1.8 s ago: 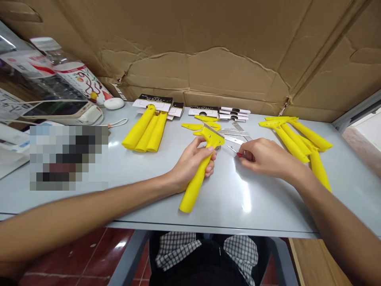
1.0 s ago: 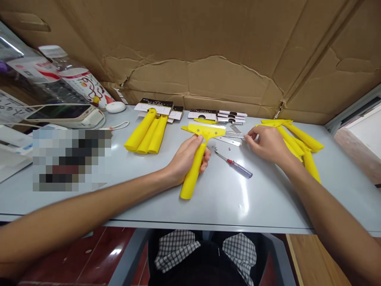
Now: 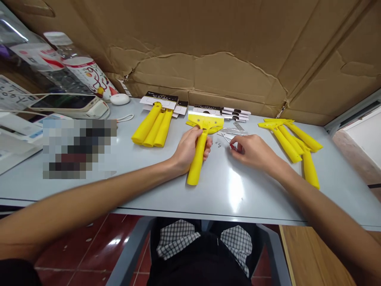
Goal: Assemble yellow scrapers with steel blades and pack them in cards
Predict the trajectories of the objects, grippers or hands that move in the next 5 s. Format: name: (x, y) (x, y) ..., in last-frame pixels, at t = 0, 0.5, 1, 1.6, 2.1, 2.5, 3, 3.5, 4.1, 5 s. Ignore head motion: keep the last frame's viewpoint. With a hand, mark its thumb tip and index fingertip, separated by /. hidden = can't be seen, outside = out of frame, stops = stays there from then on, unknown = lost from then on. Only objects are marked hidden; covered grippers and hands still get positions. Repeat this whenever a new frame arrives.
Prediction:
yellow scraper with blade: (199, 150) (200, 149) (199, 148) (188, 115) (189, 112) (191, 114) (183, 106) (173, 101) (185, 111) (184, 106)
small purple screwdriver: (230, 145) (235, 152) stops
black and white packaging card: (236, 111) (234, 110) (234, 111) (235, 125) (229, 132) (230, 129) (226, 132) (224, 135) (222, 143) (220, 138)
left hand: (205, 129)/(205, 138) (206, 129)/(205, 135) (205, 127)/(205, 133) (178, 97)/(183, 99) (177, 96)/(180, 99) (182, 95)/(183, 101) (170, 89)/(170, 93) (158, 86)/(156, 85) (173, 98)/(172, 99) (170, 90)/(167, 88)
right hand: (234, 151)/(231, 149) (243, 120)/(242, 122) (244, 114)/(244, 111) (246, 133)/(253, 126) (240, 142)/(250, 132) (242, 138)/(247, 117) (242, 137)/(245, 121) (242, 137)/(244, 124) (241, 142)/(241, 141) (238, 143)/(238, 145)

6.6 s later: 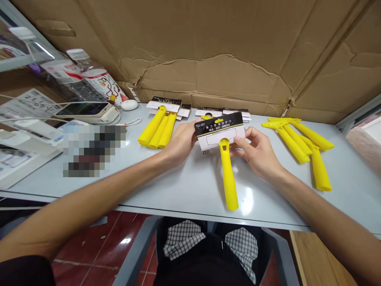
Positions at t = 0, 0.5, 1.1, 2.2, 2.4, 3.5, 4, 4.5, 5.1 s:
yellow scraper with blade: (226, 161) (225, 161) (228, 162) (234, 163) (239, 160) (246, 165) stops
black and white packaging card: (220, 131) (218, 132) (222, 135) (238, 135) (244, 131) (247, 143) stops
left hand: (206, 117)/(215, 127) (218, 137)/(211, 120) (217, 140)/(218, 137) (231, 178)/(234, 168) (227, 163)/(231, 162) (236, 183)/(250, 177) (233, 180)/(240, 170) (238, 180)/(240, 162) (242, 177)/(236, 156)
right hand: (233, 136)/(243, 142) (227, 146)/(238, 127) (227, 145)/(235, 124) (246, 138)/(250, 127) (253, 136)/(257, 124) (258, 142)/(262, 143) (263, 145)/(265, 139) (258, 171)/(265, 152) (259, 174)/(264, 157)

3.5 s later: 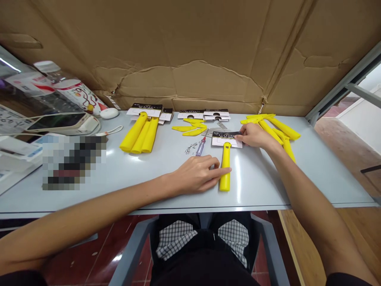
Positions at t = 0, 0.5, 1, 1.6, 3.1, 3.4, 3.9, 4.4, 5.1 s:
yellow scraper with blade: (226, 160) (228, 160) (228, 160) (228, 160) (228, 178) (205, 168) (158, 139) (157, 143) (155, 148)
black and white packaging card: (227, 140) (227, 139) (227, 140) (227, 140) (231, 142) (212, 134) (159, 114) (159, 113) (162, 115)
left hand: (217, 177)/(229, 170) (214, 175)/(221, 165) (219, 175)/(222, 158) (223, 171)/(218, 153) (232, 157)/(232, 153) (213, 152)/(213, 144) (165, 128)/(165, 124) (165, 125)/(163, 119) (169, 127)/(167, 116)
right hand: (237, 138)/(241, 139) (241, 141)/(244, 135) (238, 164)/(245, 147) (239, 167)/(243, 151) (256, 156)/(253, 155) (260, 161)/(256, 160) (259, 163)/(256, 163) (257, 164)/(255, 164) (256, 164)/(255, 165)

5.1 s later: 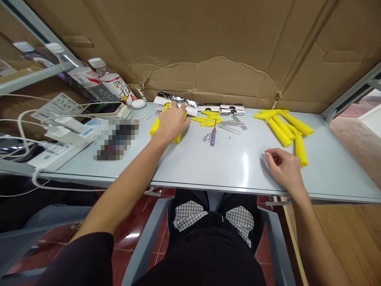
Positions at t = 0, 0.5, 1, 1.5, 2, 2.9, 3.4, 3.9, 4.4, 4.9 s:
yellow scraper with blade: (179, 133) (183, 120) stops
small purple screwdriver: (214, 134) (214, 134) (214, 134) (214, 134) (214, 134) (243, 127) (252, 128) (252, 119) stops
yellow scraper body: (276, 129) (276, 129) (271, 128) (267, 128) (219, 136) (211, 136) (215, 144) (222, 154) (222, 155) (221, 149)
left hand: (189, 117)/(186, 108) (208, 125)/(209, 127) (207, 121)/(211, 120) (213, 124)/(216, 124) (215, 115)/(218, 119) (213, 114)/(210, 115) (217, 127)/(219, 124) (223, 134)/(224, 130) (224, 134)/(225, 132) (220, 130)/(221, 127)
right hand: (266, 154)/(265, 155) (258, 132)/(257, 134) unknown

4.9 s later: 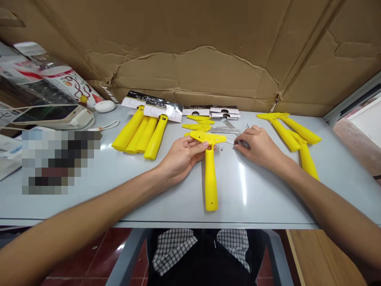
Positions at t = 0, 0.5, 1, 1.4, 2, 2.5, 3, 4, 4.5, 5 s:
steel blade strip: (227, 141) (227, 141) (227, 141) (227, 141) (228, 145) (227, 145) (239, 148) (238, 145) (227, 129) (218, 140)
left hand: (210, 142)/(210, 137) (208, 139)/(208, 134) (208, 138)/(207, 133) (209, 140)/(209, 134) (210, 140)/(210, 134) (211, 141)/(210, 135) (211, 142)/(211, 136) (213, 143)/(213, 139) (214, 145)/(214, 140) (218, 148)/(217, 141)
right hand: (236, 143)/(235, 145) (238, 143)/(235, 145) (242, 144)/(236, 142) (244, 145)/(238, 148) (248, 147)/(238, 146) (246, 146)/(237, 147) (248, 138)/(239, 137) (238, 137)/(241, 130) (239, 133)/(244, 131) (228, 143)/(235, 143)

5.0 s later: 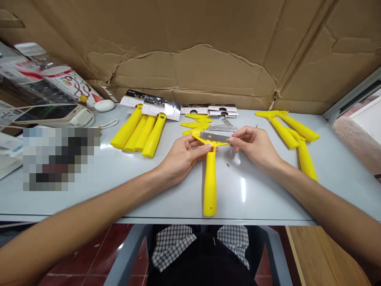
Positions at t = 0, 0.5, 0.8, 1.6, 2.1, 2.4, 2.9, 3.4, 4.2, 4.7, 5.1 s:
yellow scraper body: (210, 172) (214, 181) (213, 182) (208, 183) (213, 181) (214, 181) (213, 181) (215, 181) stops
yellow plastic clamp plate: (192, 132) (192, 132) (192, 132) (192, 132) (192, 132) (192, 132) (192, 132) (192, 132) (199, 130) (193, 124) (188, 118)
left hand: (214, 145)/(214, 139) (222, 153)/(222, 144) (221, 152)/(221, 145) (206, 141)/(213, 145) (207, 141)/(214, 142) (205, 140)/(212, 138) (205, 140)/(212, 139) (205, 141)/(213, 140) (193, 136)/(197, 132) unknown
right hand: (225, 140)/(233, 140) (220, 147)/(228, 145) (223, 148)/(226, 144) (225, 146)/(223, 146) (227, 144)/(226, 145) (228, 144)/(226, 144) (227, 144)/(227, 144) (228, 144)/(228, 141) (231, 145)/(230, 141) stops

